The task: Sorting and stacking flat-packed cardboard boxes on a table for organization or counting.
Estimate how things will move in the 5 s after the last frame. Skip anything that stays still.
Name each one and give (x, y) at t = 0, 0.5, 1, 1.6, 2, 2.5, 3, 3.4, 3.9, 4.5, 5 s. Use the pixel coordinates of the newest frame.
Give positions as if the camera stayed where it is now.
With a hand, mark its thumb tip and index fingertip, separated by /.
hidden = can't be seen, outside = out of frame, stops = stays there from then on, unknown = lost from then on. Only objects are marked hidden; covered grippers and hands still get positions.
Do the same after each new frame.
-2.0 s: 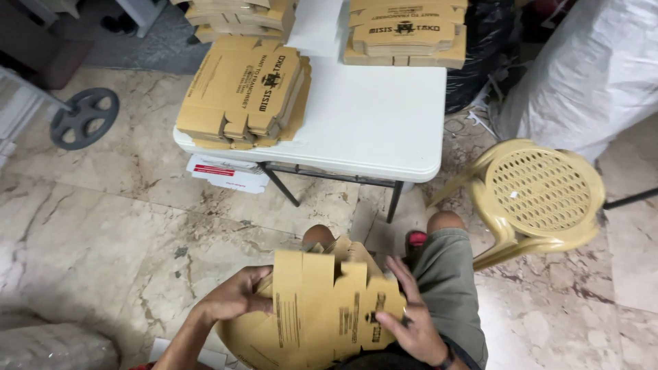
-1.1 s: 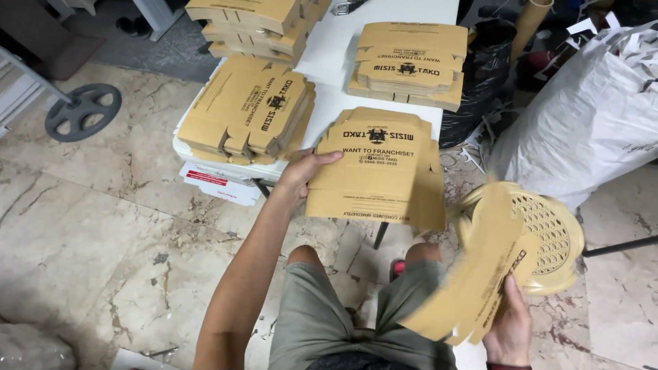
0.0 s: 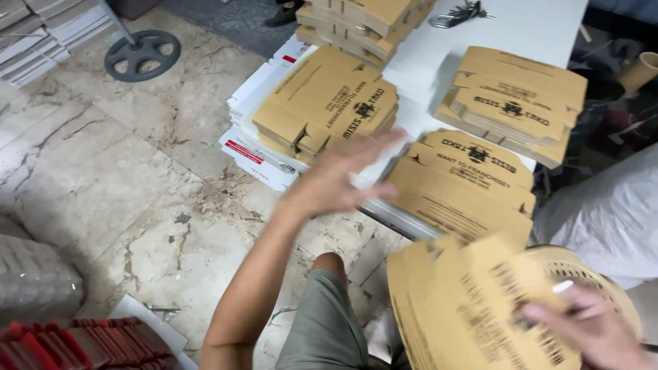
bundle of flat brown printed boxes: (478, 308) (354, 80) (339, 105) (334, 106) (334, 104) (332, 98) (378, 149) (358, 322) (395, 327) (373, 327) (319, 326)
left hand: (385, 191)/(396, 135) (232, 15)/(267, 52) (312, 92)/(299, 82) (319, 92)/(298, 77) (307, 72)/(296, 73) (319, 69)/(301, 59) (322, 178)/(317, 150) (341, 329)/(327, 282) (352, 330)/(339, 289) (285, 321)/(315, 289) (302, 319)/(296, 341)
right hand: (526, 299)/(521, 304) (396, 93)/(403, 97) (381, 107)/(388, 129) (356, 110)/(389, 132) (357, 113)/(390, 130) (365, 112)/(385, 134) (407, 197)/(441, 203) (385, 363)/(412, 349) (431, 354)/(439, 314) (396, 328)/(423, 337) (362, 312)/(394, 278)

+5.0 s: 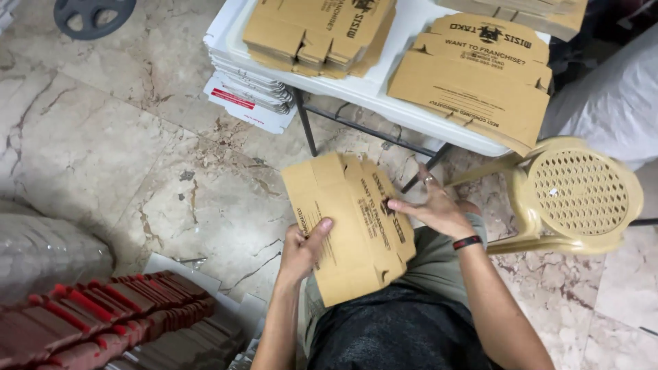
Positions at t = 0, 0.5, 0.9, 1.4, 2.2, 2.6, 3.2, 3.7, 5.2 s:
bundle of flat brown printed boxes: (347, 226) (364, 246) (368, 251) (365, 258) (358, 268) (356, 269) (358, 264) (358, 262) (353, 259)
left hand: (331, 222)/(328, 242) (331, 239)/(332, 231) (304, 227)/(284, 211) (332, 190)/(326, 206) (292, 206)/(288, 241) (289, 208)/(286, 244) (290, 208)/(288, 242) (292, 207)/(290, 242) (294, 204)/(289, 237)
right hand: (387, 205)/(413, 174) (369, 197)/(387, 205) (355, 215)/(376, 210) (342, 235)/(356, 220) (399, 276)/(384, 268) (396, 263)/(379, 242) (392, 276)/(378, 254) (392, 278)/(371, 248) (380, 292)/(364, 241)

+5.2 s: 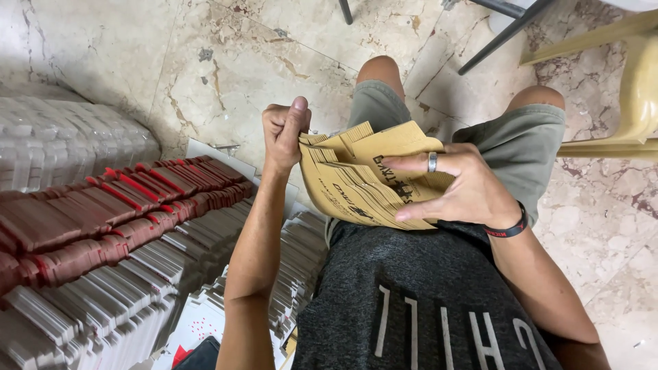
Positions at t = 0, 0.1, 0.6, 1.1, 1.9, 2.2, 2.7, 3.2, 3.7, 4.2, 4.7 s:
bundle of flat brown printed boxes: (370, 177) (370, 178) (373, 177) (372, 173) (372, 175) (371, 176) (367, 170) (367, 170) (365, 165) (376, 173) (392, 163)
left hand: (301, 101)/(298, 143) (301, 102)/(297, 143) (302, 104)/(297, 146) (305, 97)/(299, 140) (307, 101)/(297, 143) (308, 101)/(291, 139) (310, 101)/(290, 135) (309, 99)/(292, 136) (266, 134)/(294, 115) (327, 161)/(318, 138) (323, 185)/(322, 169)
right hand: (397, 224)/(383, 161) (398, 220)/(385, 164) (404, 209)/(390, 166) (397, 210)/(389, 162) (393, 204)/(387, 164) (395, 174)/(398, 145) (386, 211)/(384, 150) (390, 172)/(407, 124) (402, 190)/(426, 140) (406, 206)/(406, 202) (448, 175)/(446, 153)

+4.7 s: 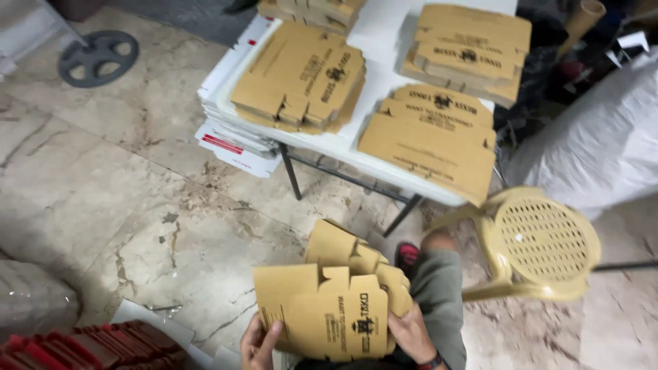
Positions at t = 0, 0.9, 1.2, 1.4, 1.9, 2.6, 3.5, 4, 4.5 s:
stack of flat brown printed boxes: (430, 139) (430, 139) (430, 139) (430, 139) (468, 134) (451, 119) (493, 9) (486, 29) (486, 29)
bundle of flat brown printed boxes: (337, 298) (460, 119) (437, 135) (437, 139) hidden hidden hidden hidden hidden
left hand: (279, 322)/(279, 308) (386, 99)/(374, 70) (401, 139)/(375, 104) (400, 135)/(366, 109) (420, 128)/(390, 84) (395, 138)/(376, 96) (430, 15)/(411, 8) (458, 3)/outside outside
right hand: (380, 305)/(377, 289) (465, 87)/(469, 95) (471, 67)/(488, 43) (517, 112)/(515, 133) (505, 151)/(523, 138) (481, 151)/(520, 127) (546, 21)/(549, 29) (567, 40)/(555, 65) (444, 86)/(446, 97)

